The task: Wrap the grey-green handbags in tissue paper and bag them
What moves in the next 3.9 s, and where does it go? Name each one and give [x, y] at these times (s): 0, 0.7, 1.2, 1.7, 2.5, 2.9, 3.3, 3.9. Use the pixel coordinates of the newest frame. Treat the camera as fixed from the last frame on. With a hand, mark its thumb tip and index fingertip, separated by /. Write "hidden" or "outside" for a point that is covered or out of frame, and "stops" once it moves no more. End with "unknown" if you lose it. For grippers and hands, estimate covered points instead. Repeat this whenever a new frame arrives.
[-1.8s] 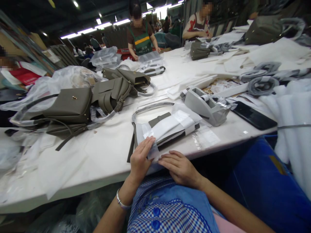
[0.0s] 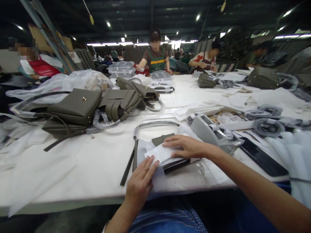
long white tissue strip: [159, 180] [160, 180] [162, 184] [158, 183] [159, 186] [158, 182] [158, 185] [160, 191]
left hand: [146, 175]/[157, 163] [151, 176]/[161, 165] [151, 177]/[161, 168] [151, 176]/[159, 168] [148, 174]/[158, 165] [151, 184]/[158, 163] [155, 175]/[158, 163] [154, 176]/[160, 163]
right hand: [171, 157]/[162, 146] [163, 159]/[159, 152] [170, 180]/[164, 169] [165, 183]/[162, 187] [167, 181]/[159, 182] [165, 180]/[159, 179] [164, 181]/[159, 180] [164, 208]/[162, 197]

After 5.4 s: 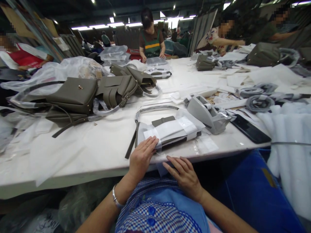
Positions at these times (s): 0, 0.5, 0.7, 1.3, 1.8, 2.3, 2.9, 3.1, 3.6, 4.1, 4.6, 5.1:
long white tissue strip: [162, 165] [159, 158] [161, 159] [157, 160] [160, 160] [162, 176] [158, 174] [158, 172] [155, 141] [155, 139] [153, 137] [153, 136]
left hand: [154, 149]/[159, 139] [154, 149]/[159, 139] [154, 149]/[159, 139] [154, 150]/[159, 140] [154, 149]/[159, 140] [154, 149]/[159, 140] [154, 149]/[158, 140] [153, 149]/[158, 141] [149, 150]/[153, 143] [154, 149]/[154, 137] stops
right hand: [177, 169]/[165, 163] [174, 163]/[162, 159] [178, 164]/[166, 159] [170, 164]/[161, 161] [170, 164]/[163, 159] [167, 168]/[159, 167] [169, 178]/[155, 175] [166, 164]/[152, 165] [153, 134]/[151, 136] [149, 130]/[151, 128] [214, 105]/[215, 108] [213, 105]/[215, 109]

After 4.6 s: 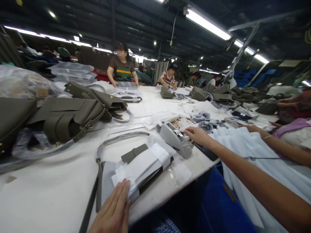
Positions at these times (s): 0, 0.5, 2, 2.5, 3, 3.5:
right hand: [182, 132]/[182, 135] [181, 133]/[183, 136] [132, 177]/[135, 176] [121, 173]/[123, 171] [119, 172]/[119, 162] [118, 177]/[118, 165]

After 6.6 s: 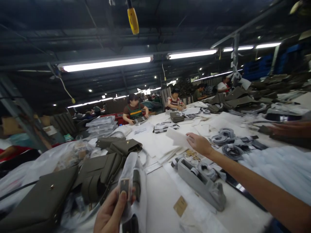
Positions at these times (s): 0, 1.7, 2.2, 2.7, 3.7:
grey-green handbag wrapped in tissue: [134, 201] hidden hidden [133, 204] [132, 227]
folded white padding sheet: [178, 138] [181, 145] [170, 154] [170, 154] hidden
coiled strap in white wrap: [232, 151] [232, 151] [232, 151] [209, 157] [130, 171]
right hand: [190, 140]/[186, 136] [193, 149]/[194, 148] [197, 158]/[198, 156] [207, 156]/[210, 153] [132, 165]/[129, 159]

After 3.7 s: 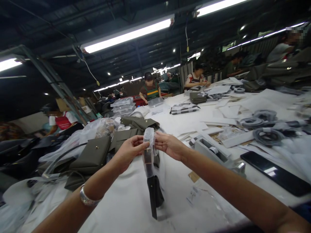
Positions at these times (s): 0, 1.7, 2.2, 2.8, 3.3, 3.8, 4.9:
grey-green handbag wrapped in tissue: [155, 178] hidden [161, 174] [157, 181] [154, 183] [150, 183] [150, 181]
short narrow paper band: hidden hidden [196, 150] [167, 155] [159, 153] [154, 149] [145, 150]
right hand: [153, 136]/[150, 132] [260, 145]/[264, 143] [210, 156]/[203, 154] [162, 154]/[156, 153] [151, 146]/[153, 154] [149, 144]/[153, 152] [148, 151]/[150, 151]

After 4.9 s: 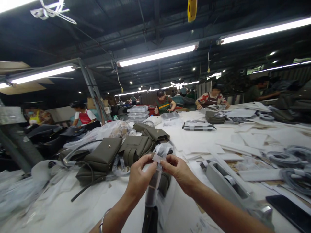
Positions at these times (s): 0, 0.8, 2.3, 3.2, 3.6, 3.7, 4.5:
grey-green handbag wrapped in tissue: [158, 191] [164, 200] [167, 191] [165, 191] [159, 199] [157, 201] [164, 196]
coiled strap in white wrap: [163, 155] [165, 155] [166, 157] [167, 156] [170, 156] [168, 156] [170, 158]
short narrow paper band: [157, 159] [159, 162] [161, 163] [164, 163] [167, 164] stops
left hand: [158, 161]/[159, 158] [159, 174]/[158, 157] [164, 166]/[158, 160] [168, 166]/[162, 161] [169, 168]/[166, 163] [167, 167]/[164, 162] [169, 166]/[166, 163]
right hand: [161, 161]/[161, 161] [160, 163]/[163, 169] [253, 183]/[250, 194] [242, 204]/[240, 206] [172, 167]/[174, 173] [168, 166]/[170, 173] [172, 167]/[171, 169]

